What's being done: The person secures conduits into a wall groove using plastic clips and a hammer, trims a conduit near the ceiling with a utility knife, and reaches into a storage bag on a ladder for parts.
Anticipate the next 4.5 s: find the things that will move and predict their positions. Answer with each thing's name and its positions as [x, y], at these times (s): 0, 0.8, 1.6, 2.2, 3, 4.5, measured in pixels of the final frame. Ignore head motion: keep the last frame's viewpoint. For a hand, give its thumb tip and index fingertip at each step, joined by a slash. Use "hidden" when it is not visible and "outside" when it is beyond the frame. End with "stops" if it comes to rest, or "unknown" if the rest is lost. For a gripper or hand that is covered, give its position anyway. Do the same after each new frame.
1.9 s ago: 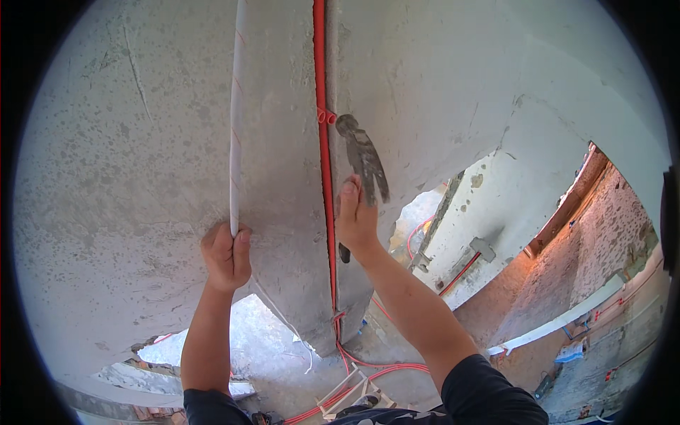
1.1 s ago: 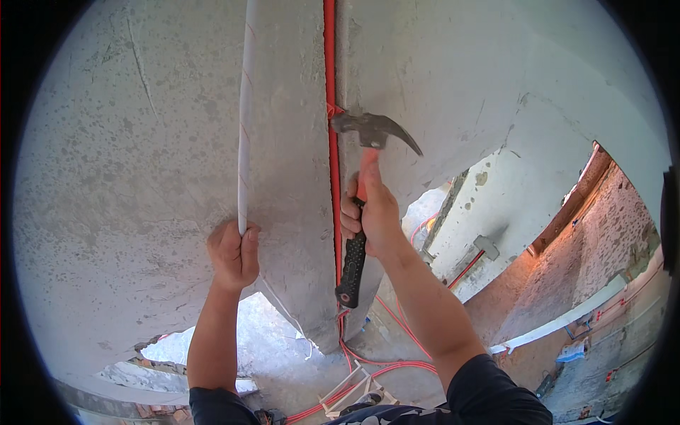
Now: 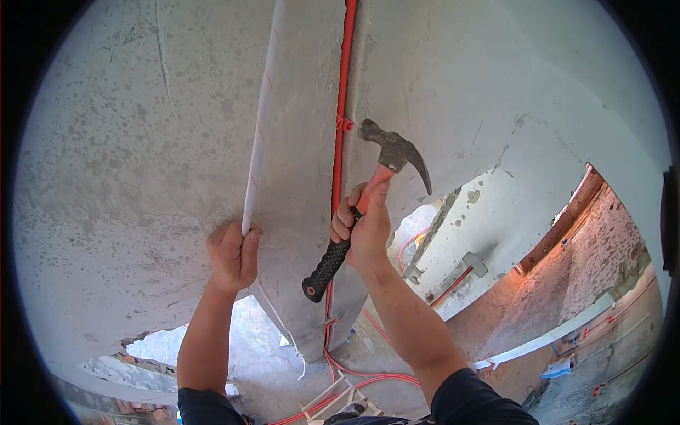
claw hammer with red and black handle: [373, 186] [369, 180] [357, 173] [362, 178] [460, 368] [457, 359]
white flexible conduit: [252, 186] [252, 186] [250, 186] [249, 186] [328, 200] [413, 162]
right hand: [386, 180]/[354, 202] [385, 178]/[354, 200] [353, 176]/[345, 197] [364, 178]/[347, 203] [456, 366]/[456, 360] [444, 363]/[446, 368]

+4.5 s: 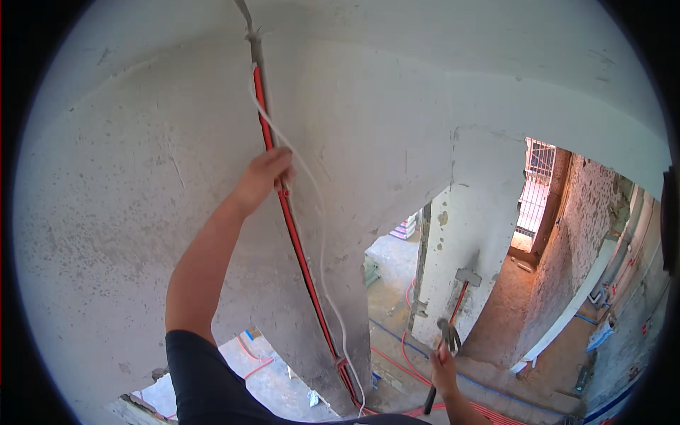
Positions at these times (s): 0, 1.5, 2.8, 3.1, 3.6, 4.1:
claw hammer with red and black handle: [444, 351] [448, 79] [403, 147] [415, 167] [371, 144] [392, 75]
white flexible conduit: [319, 202] [495, 185] [376, 99] [383, 115] [347, 103] [402, 97]
left hand: [286, 156]/[295, 158] [278, 68]/[262, 46] [287, 59]/[274, 52] [267, 44]/[271, 45] [268, 42]/[264, 40] [278, 56]/[269, 52]
right hand: [433, 357]/[437, 361] [445, 100]/[427, 72] [397, 177]/[392, 164] [407, 192]/[402, 179] [372, 172]/[373, 166] [380, 104]/[369, 88]

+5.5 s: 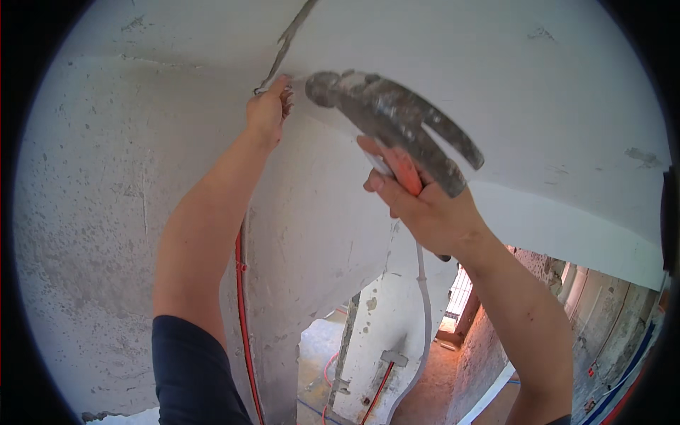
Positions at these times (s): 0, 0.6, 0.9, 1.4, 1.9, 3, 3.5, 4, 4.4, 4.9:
claw hammer with red and black handle: [399, 149] [396, 174] [391, 156] [375, 117] [397, 100] [332, 235] [368, 93] [330, 71] [358, 76] [291, 73]
white flexible conduit: [379, 165] [383, 182] [377, 167] [366, 141] [397, 123] [324, 198] [388, 113] [367, 93] [384, 95] [457, 159]
left hand: [285, 81]/[289, 89] [280, 88]/[277, 83] [294, 98]/[286, 84] [292, 114]/[276, 87] [280, 123]/[271, 86] [276, 128]/[266, 91] [292, 116]/[276, 85] [300, 109]/[277, 79] [299, 111]/[276, 79] [306, 107]/[293, 80]
right hand: [384, 186]/[373, 154] [382, 201]/[371, 175] [374, 184]/[367, 176] [364, 158]/[349, 137] [389, 143]/[372, 125] [361, 242]/[327, 215] [368, 125]/[351, 109] [338, 120]/[322, 93] [367, 114]/[352, 106] [323, 94]/[311, 89]

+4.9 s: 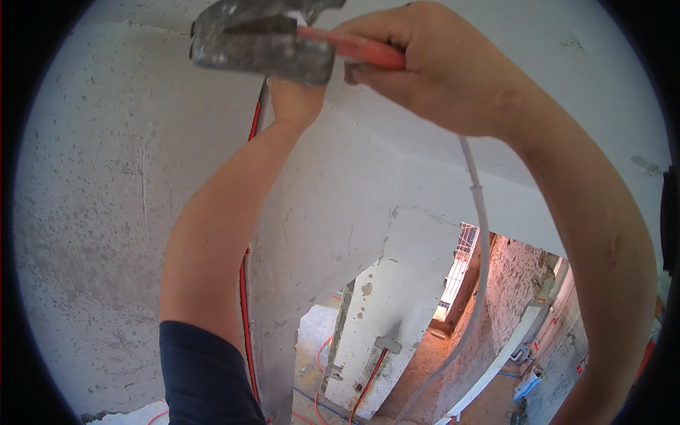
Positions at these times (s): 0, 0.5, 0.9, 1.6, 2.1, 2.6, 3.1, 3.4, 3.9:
claw hammer with red and black handle: [324, 42] [438, 53] [446, 26] [464, 12] [443, 41] [413, 83] [409, 356] [391, 404] outside
white flexible conduit: [465, 147] [521, 154] [501, 143] [490, 133] [458, 133] [428, 218] [289, 331] [252, 320] [246, 314]
left hand: [315, 86]/[302, 58] [315, 79]/[295, 47] [343, 64]/[319, 17] [377, 51]/outside [404, 39]/outside [406, 166]/[409, 128] [311, 336]/[310, 329] [283, 355]/[256, 338] [348, 419]/outside
right hand: [359, 67]/[343, 61] [456, 75]/[446, 65] [444, 53]/[433, 47] [445, 18]/[427, 2] [457, 1]/outside [422, 94]/[402, 55] [381, 349]/[376, 330] [375, 411]/[373, 405] outside

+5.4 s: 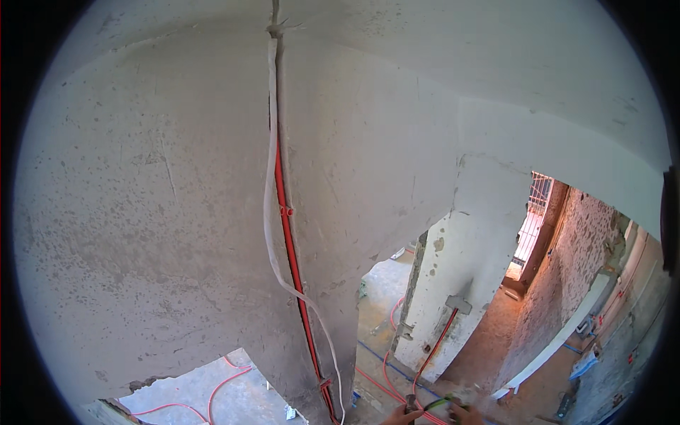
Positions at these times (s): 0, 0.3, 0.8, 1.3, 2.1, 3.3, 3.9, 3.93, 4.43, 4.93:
claw hammer with red and black handle: [410, 406] [392, 403] hidden hidden hidden hidden hidden hidden hidden hidden
green and black cutting pliers: [438, 403] [408, 391] [305, 72] [285, 64] [290, 67] [284, 65] [286, 66] [285, 67] [295, 70] [290, 65]
left hand: [418, 409]/[417, 413] [403, 405]/[402, 408] [332, 424]/outside outside outside outside outside outside outside outside
right hand: [461, 399]/[453, 404] [415, 379]/[410, 375] [302, 51]/[301, 69] [278, 38]/[279, 56] [283, 35]/[279, 56] [283, 44]/[278, 61] [285, 44]/[274, 64] [282, 43]/[273, 62] [283, 50]/[291, 60] [281, 47]/[284, 59]

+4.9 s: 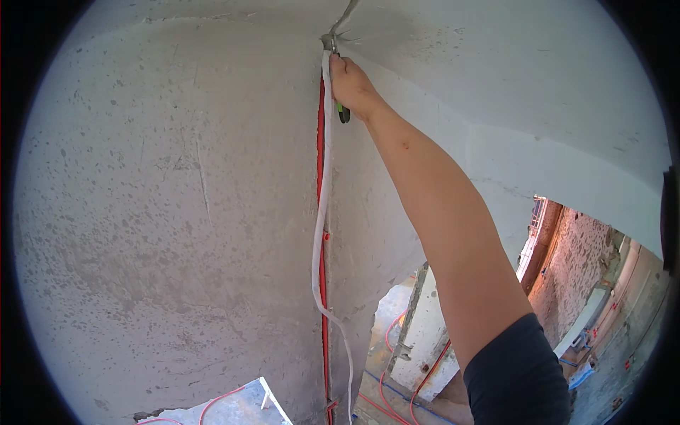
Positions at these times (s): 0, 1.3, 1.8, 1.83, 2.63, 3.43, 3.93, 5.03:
green and black cutting pliers: [339, 81] outside outside outside outside outside hidden hidden
right hand: [335, 59]/[330, 73] outside outside outside outside outside unknown

